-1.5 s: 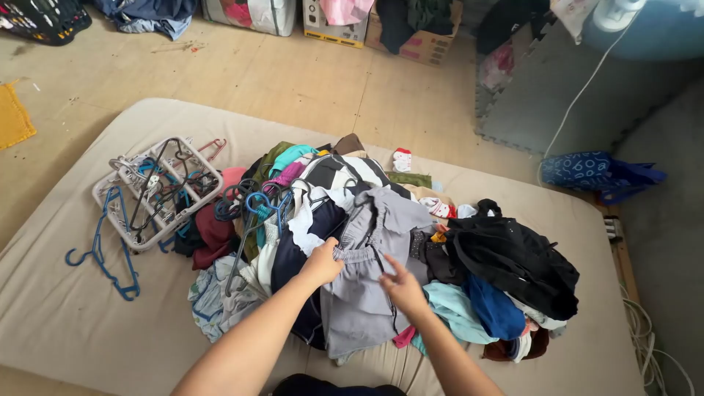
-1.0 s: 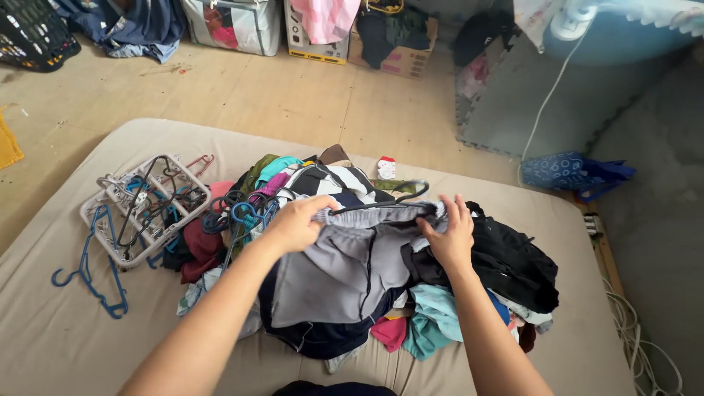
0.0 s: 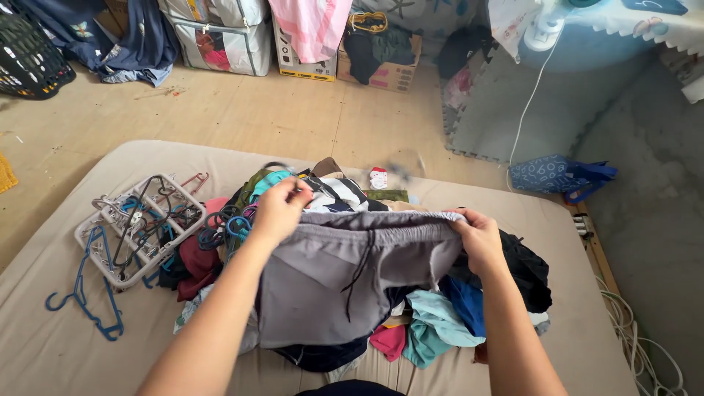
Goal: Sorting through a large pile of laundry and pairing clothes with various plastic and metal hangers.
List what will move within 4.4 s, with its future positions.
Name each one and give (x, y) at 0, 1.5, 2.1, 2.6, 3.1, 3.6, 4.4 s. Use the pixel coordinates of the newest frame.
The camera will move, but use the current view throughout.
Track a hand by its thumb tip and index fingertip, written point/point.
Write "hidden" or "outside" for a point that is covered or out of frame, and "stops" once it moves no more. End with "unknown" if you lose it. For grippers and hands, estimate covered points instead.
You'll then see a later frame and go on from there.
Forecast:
grey drawstring shorts: (341, 275) (336, 288) (349, 271) (391, 240) (491, 213) (483, 252) (480, 252)
dark grey plastic hanger: (303, 189) (146, 192) (177, 195) stops
navy shorts with white waistband: (324, 354) (324, 354) (324, 354) (324, 354) (324, 354) (325, 282) (331, 279)
left hand: (310, 191)/(306, 191) (140, 173)/(130, 185) (327, 243)/(331, 203) (439, 191)/(438, 179) (392, 219)/(395, 212) (316, 245)/(311, 240) (326, 231)/(320, 223)
right hand: (450, 217)/(442, 213) (355, 242)/(353, 233) (383, 191)/(378, 179) (417, 215)/(446, 173) (544, 233)/(566, 232) (484, 265)/(508, 293) (377, 240)/(375, 231)

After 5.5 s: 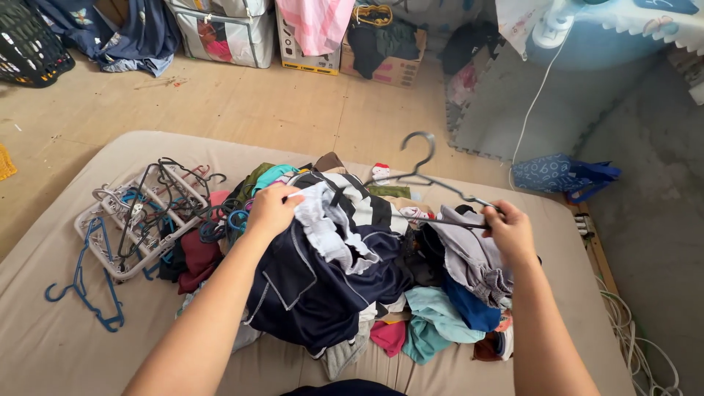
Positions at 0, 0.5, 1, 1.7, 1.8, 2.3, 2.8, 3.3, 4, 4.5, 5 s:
navy shorts with white waistband: (319, 275) (327, 278) (311, 270) (270, 272) (273, 271) (285, 267) (348, 219) (466, 206) (482, 245) stops
black plastic hanger: (418, 192) (324, 167) (234, 165) (111, 191) (140, 200) stops
black and white striped shirt: (357, 200) (357, 200) (357, 200) (357, 200) (357, 200) (357, 200) (357, 200) (357, 200) (357, 200) (357, 200) (333, 249)
blue plastic hanger: (239, 221) (239, 221) (239, 221) (239, 221) (239, 221) (239, 221) (239, 221) (239, 221) (239, 221) (239, 221) (297, 219)
left hand: (305, 199)/(299, 192) (336, 213)/(326, 191) (254, 216)/(249, 202) (127, 219)/(137, 222) (157, 232)/(163, 229) (245, 220)/(236, 211) (333, 216)/(334, 204) (479, 219)/(504, 199) (416, 230)/(424, 221) (277, 248)/(263, 238) (300, 236)/(294, 237)
right hand: (486, 208)/(481, 211) (398, 216)/(396, 221) (268, 218)/(264, 212) (242, 234)/(248, 229) (254, 234)/(259, 227) (292, 232)/(306, 230) (384, 159)/(380, 142) (516, 199)/(521, 191) (450, 249)/(469, 232) (368, 234)/(381, 210) (359, 236)/(364, 219)

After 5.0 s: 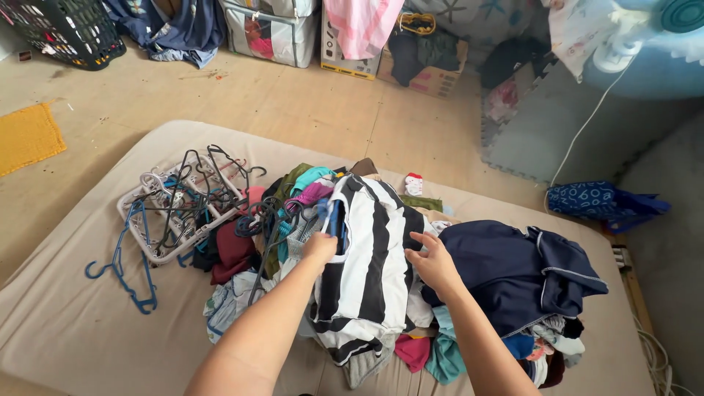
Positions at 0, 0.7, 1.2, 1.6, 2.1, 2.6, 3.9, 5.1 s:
black and white striped shirt: (368, 259) (387, 214) (386, 242) (392, 245) (403, 247) (397, 257) (498, 288) (498, 288)
blue plastic hanger: (332, 223) (408, 119) (427, 168) (404, 174) (410, 165) (418, 120) (382, 218) (175, 206)
left hand: (338, 242)/(330, 242) (409, 134)/(406, 133) (448, 181)/(439, 163) (403, 180)/(402, 181) (405, 168)/(404, 179) (412, 137)/(422, 143) (372, 207)/(378, 210) (279, 225)/(280, 224)
right hand: (407, 251)/(412, 233) (472, 191)/(494, 164) (512, 200)/(516, 179) (524, 214)/(534, 204) (539, 221)/(538, 214) (475, 229)/(468, 224) (508, 226)/(509, 214) (319, 247)/(321, 240)

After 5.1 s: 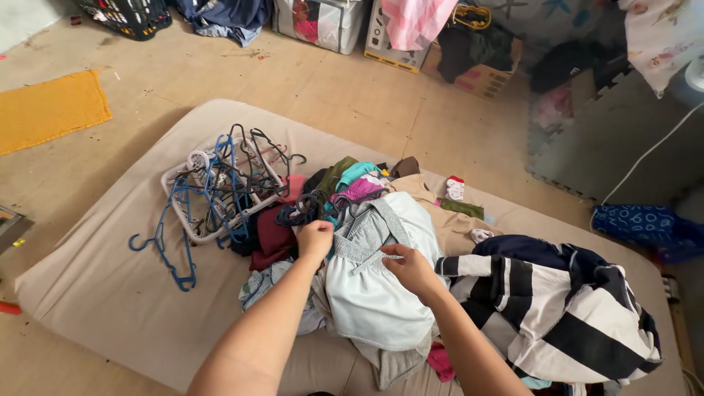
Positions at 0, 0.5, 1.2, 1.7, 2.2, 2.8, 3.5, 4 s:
pale grey shorts: (380, 270) (382, 272) (423, 257) (487, 277) (489, 298) (518, 364) (603, 309) (596, 313)
black plastic hanger: (341, 223) (359, 225) (528, 233) (499, 217) (572, 201) (520, 207) (494, 242) (435, 262)
left hand: (327, 227)/(328, 225) (362, 249)/(353, 241) (517, 241)/(498, 230) (489, 226)/(483, 219) (516, 209)/(516, 218) (497, 220)/(489, 223) (483, 229)/(477, 236) (426, 244)/(427, 245)
right hand: (383, 262)/(383, 252) (409, 265)/(407, 258) (558, 255)/(581, 235) (655, 278)/(642, 278) (597, 280)/(584, 281) (615, 295)/(591, 296) outside (529, 280)/(526, 273)

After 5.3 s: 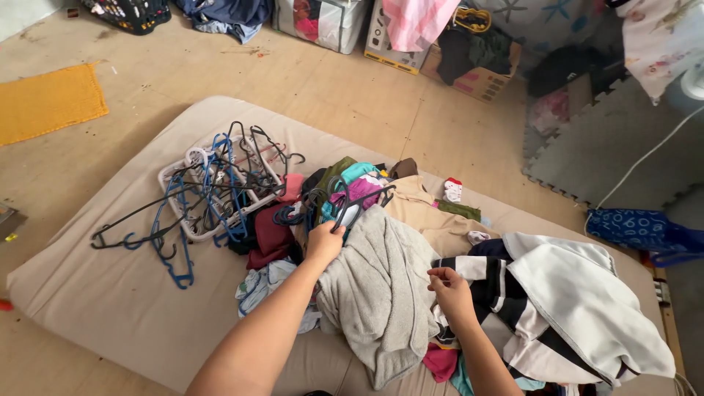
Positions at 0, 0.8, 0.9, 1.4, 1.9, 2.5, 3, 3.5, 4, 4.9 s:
grey fleece towel: (380, 288) (473, 288) (472, 286) (589, 297) outside outside (590, 308) stops
dark grey plastic hanger: (352, 207) (625, 176) (632, 177) (549, 177) (458, 161) (488, 187) (493, 198) (476, 196) (390, 204) (166, 232)
left hand: (344, 227)/(338, 230) (567, 201)/(544, 200) (573, 204)/(555, 199) (515, 197)/(508, 194) (450, 177)/(443, 176) (480, 206)/(469, 206) (491, 218)/(485, 210) (465, 224)/(462, 215) (384, 218)/(380, 213) (309, 210)/(305, 207)
right hand: (432, 278)/(429, 276) (496, 254)/(531, 238) (500, 257)/(529, 259) outside outside outside outside (553, 256)/(547, 256) (479, 241)/(476, 239) (405, 231)/(403, 230)

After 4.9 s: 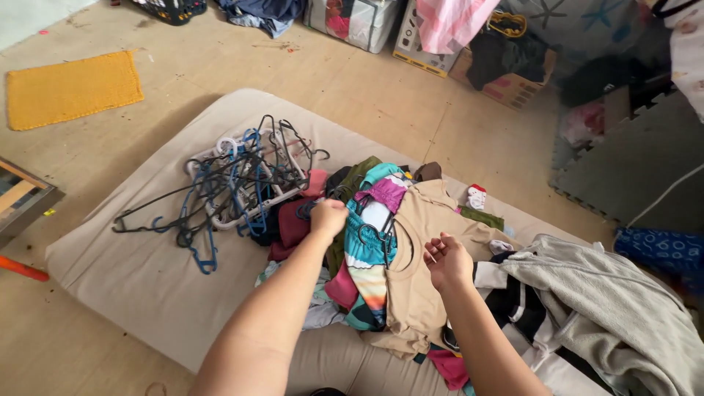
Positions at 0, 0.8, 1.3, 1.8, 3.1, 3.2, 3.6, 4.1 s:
beige top: (424, 264) (467, 278) (552, 323) (524, 328) (531, 319) stops
black plastic hanger: (383, 242) (469, 231) (603, 300) (602, 304) outside (675, 274) (488, 200) (275, 203)
left hand: (345, 209)/(341, 206) (474, 207)/(466, 208) (668, 300)/(646, 293) (645, 297)/(637, 293) (693, 241)/(691, 249) (649, 232)/(649, 239) (447, 201)/(455, 200) (277, 205)/(281, 201)
right hand: (446, 238)/(443, 236) (521, 274)/(519, 271) (654, 294)/(691, 265) (701, 323)/(698, 312) outside/(678, 300) (683, 309)/(657, 295) (551, 271)/(535, 263) (443, 255)/(434, 250)

